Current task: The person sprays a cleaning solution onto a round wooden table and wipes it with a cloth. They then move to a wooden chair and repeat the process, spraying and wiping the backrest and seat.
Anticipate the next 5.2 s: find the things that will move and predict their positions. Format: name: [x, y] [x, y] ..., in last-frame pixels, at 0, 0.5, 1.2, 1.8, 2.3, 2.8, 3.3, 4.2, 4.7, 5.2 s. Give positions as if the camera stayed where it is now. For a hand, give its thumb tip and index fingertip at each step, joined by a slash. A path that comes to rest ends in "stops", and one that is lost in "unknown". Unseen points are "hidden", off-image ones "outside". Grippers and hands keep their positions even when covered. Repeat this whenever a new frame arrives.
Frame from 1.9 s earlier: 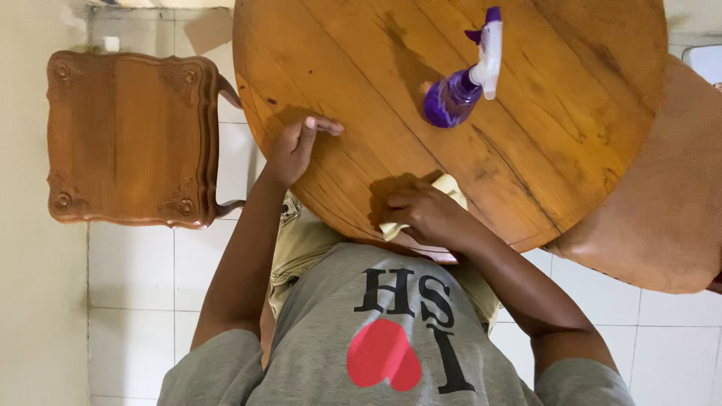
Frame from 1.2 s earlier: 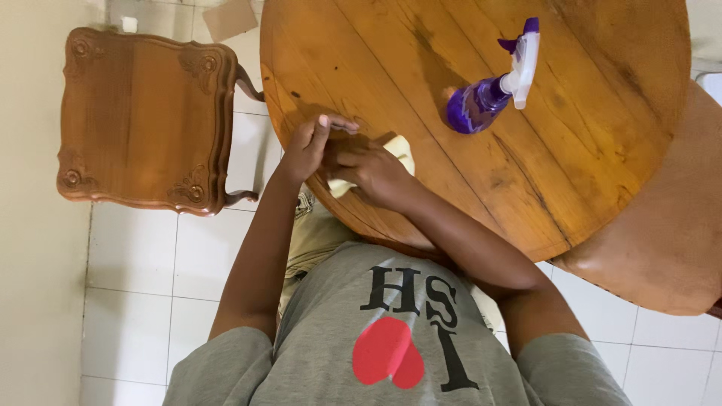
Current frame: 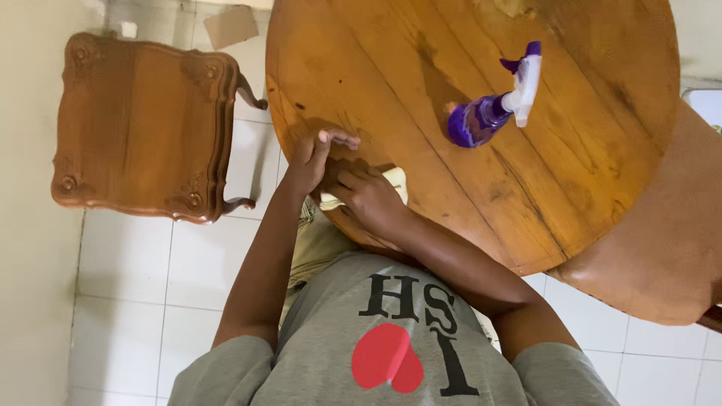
purple spray bottle with white trigger: [494, 109] [494, 109] [504, 109] [483, 132] [472, 130] [469, 133] [466, 135] [468, 137] [467, 136] [462, 134]
pale yellow cloth: [370, 187] [435, 180] [527, 176] [519, 168] [513, 155] [513, 133] [518, 128] [519, 124] [522, 121] [539, 127]
left hand: [324, 132]/[352, 142] [368, 140]/[373, 141] [502, 107]/[493, 55] [456, 147]/[494, 103] [476, 141]/[486, 108] [464, 139]/[483, 121] [459, 143]/[481, 122] [482, 141]/[483, 127] [487, 147]/[459, 140] [482, 144]/[467, 134]
right hand: [338, 211]/[331, 194] [439, 193]/[433, 160] [549, 155]/[527, 149] [544, 155]/[523, 124] [523, 147]/[496, 125] [525, 127]/[515, 114] [496, 143]/[507, 108] [504, 137]/[511, 109] [512, 136]/[525, 93] [520, 146]/[525, 114]

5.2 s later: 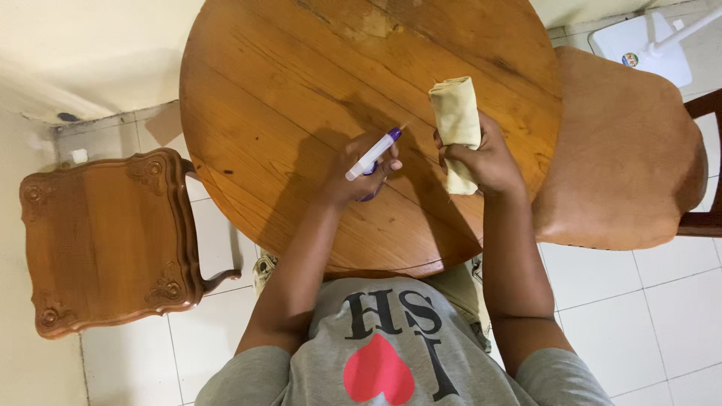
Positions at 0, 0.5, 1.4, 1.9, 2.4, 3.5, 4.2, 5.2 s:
purple spray bottle with white trigger: [371, 162] [369, 164] [374, 167] [378, 171] [375, 168] [371, 173] [378, 174] [467, 208]
pale yellow cloth: [457, 133] [454, 135] [405, 183] [444, 116] [416, 175] [426, 196] [439, 159] [522, 195]
left hand: [406, 162]/[393, 154] [398, 159]/[399, 144] [395, 161]/[406, 146] [396, 167]/[408, 150] [390, 160]/[401, 139] [390, 165]/[400, 146] [393, 171]/[405, 150] [482, 205]/[496, 189]
right hand: [446, 153]/[442, 124] [444, 149]/[442, 123] [399, 201]/[396, 174] [452, 122]/[443, 100] [407, 196]/[414, 169] [434, 217]/[423, 188] [447, 180]/[434, 150] [512, 214]/[516, 191]

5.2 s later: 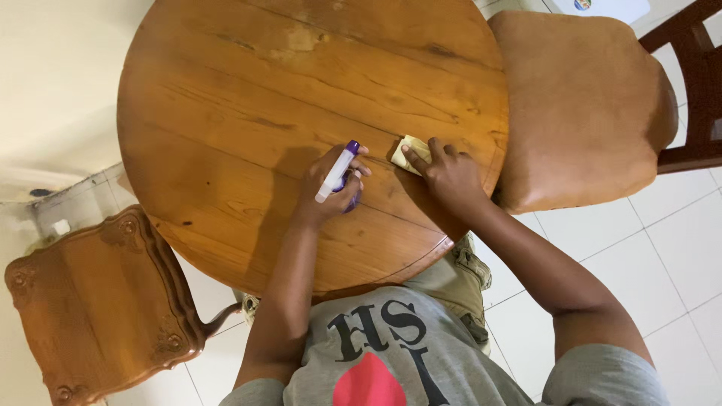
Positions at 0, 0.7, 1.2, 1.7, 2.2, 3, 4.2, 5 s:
purple spray bottle with white trigger: [340, 178] [389, 177] [392, 177] [392, 179] [393, 178] [397, 179] [395, 177] [393, 174]
pale yellow cloth: [412, 155] [445, 160] [465, 167] [493, 173] [482, 180] [478, 183] [472, 163] [443, 199]
left hand: [356, 172]/[363, 153] [405, 171]/[416, 154] [410, 169]/[419, 155] [410, 172]/[419, 156] [412, 172]/[421, 155] [415, 174]/[426, 156] [412, 175]/[421, 152] [414, 173]/[421, 152]
right hand: [406, 175]/[405, 151] [453, 174]/[437, 154] [482, 182]/[455, 160] [507, 192]/[488, 163] [492, 202]/[479, 173] [488, 206]/[475, 173] [472, 183]/[468, 149] [445, 230]/[434, 192]

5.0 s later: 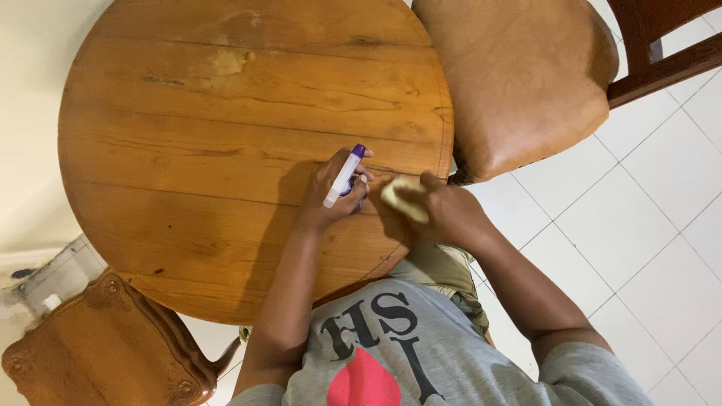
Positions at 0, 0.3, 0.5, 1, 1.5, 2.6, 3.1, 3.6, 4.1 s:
purple spray bottle with white trigger: [345, 182] [346, 182] [345, 182] [344, 179] [338, 179] [338, 179] [333, 181] [321, 182] [320, 186]
pale yellow cloth: [405, 197] [414, 152] [403, 173] [415, 174] [430, 154] [381, 143] [366, 140] [411, 147] [381, 150]
left hand: [366, 178]/[369, 156] [365, 178]/[368, 156] [364, 179]/[367, 155] [363, 175]/[365, 152] [358, 174]/[359, 152] [354, 176]/[358, 153] [350, 177]/[353, 151] [338, 181]/[339, 155] [339, 181]/[339, 158]
right hand: [410, 228]/[396, 191] [407, 171]/[411, 137] [401, 195]/[402, 163] [419, 197]/[413, 167] [428, 157]/[443, 139] [377, 146]/[394, 140] [364, 141]/[379, 140] [408, 145]/[422, 133] [382, 159]/[389, 150]

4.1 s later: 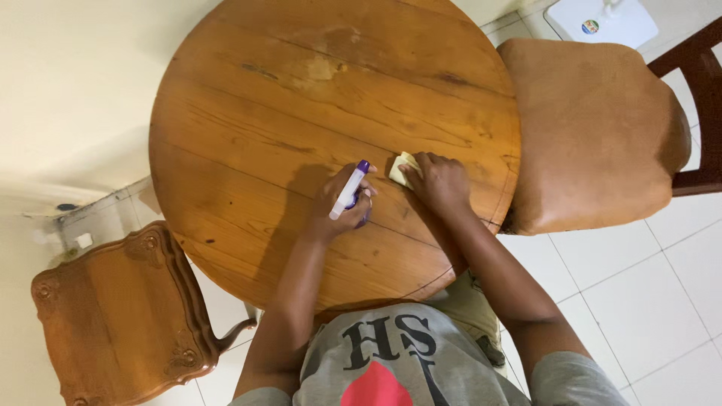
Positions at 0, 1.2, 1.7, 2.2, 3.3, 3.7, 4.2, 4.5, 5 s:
purple spray bottle with white trigger: [351, 195] [315, 190] [314, 191] [313, 193] [298, 193] [294, 193] stops
pale yellow cloth: [405, 170] [371, 185] [382, 146] [363, 198] [346, 173] [345, 173] [339, 116] [333, 151] [330, 167]
left hand: [369, 192]/[373, 170] [332, 180]/[333, 160] [330, 181]/[330, 163] [331, 182]/[330, 162] [314, 183]/[311, 162] [310, 184]/[307, 164] stops
right hand: [405, 179]/[412, 171] [373, 204]/[369, 183] [378, 159]/[379, 135] [361, 216]/[360, 197] [337, 190]/[345, 174] [338, 188]/[344, 175] [340, 128]/[335, 109] [335, 169]/[329, 151] [325, 185]/[326, 169]

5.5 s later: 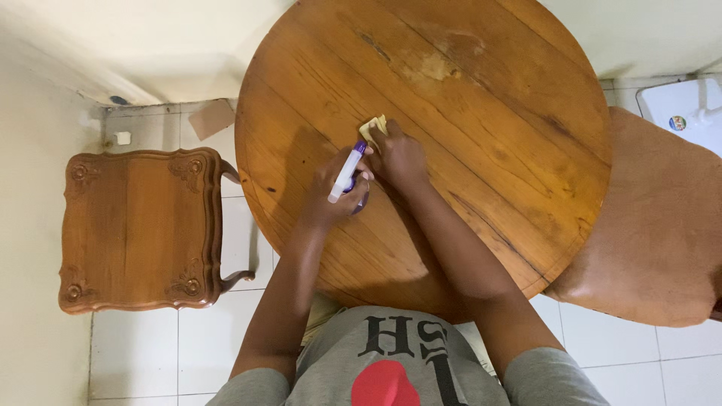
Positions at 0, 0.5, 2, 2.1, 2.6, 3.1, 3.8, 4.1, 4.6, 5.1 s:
purple spray bottle with white trigger: [349, 179] [349, 186] [346, 186] [346, 186] [352, 198] [350, 196] [355, 201] stops
pale yellow cloth: [373, 129] [390, 171] [404, 207] [405, 204] [392, 176] [404, 203] [403, 155] [406, 195] [394, 179] [409, 204]
left hand: [369, 175]/[370, 153] [370, 178]/[365, 156] [366, 177]/[364, 168] [366, 176]/[364, 169] [381, 212]/[368, 182] [370, 195]/[367, 185] [374, 200]/[369, 188] stops
right hand: [367, 150]/[371, 128] [383, 185]/[388, 168] [399, 219]/[405, 204] [400, 216]/[404, 202] [385, 189]/[390, 173] [400, 217]/[404, 202] [400, 169]/[402, 154] [404, 210]/[406, 196] [388, 196]/[393, 177] [405, 221]/[406, 205]

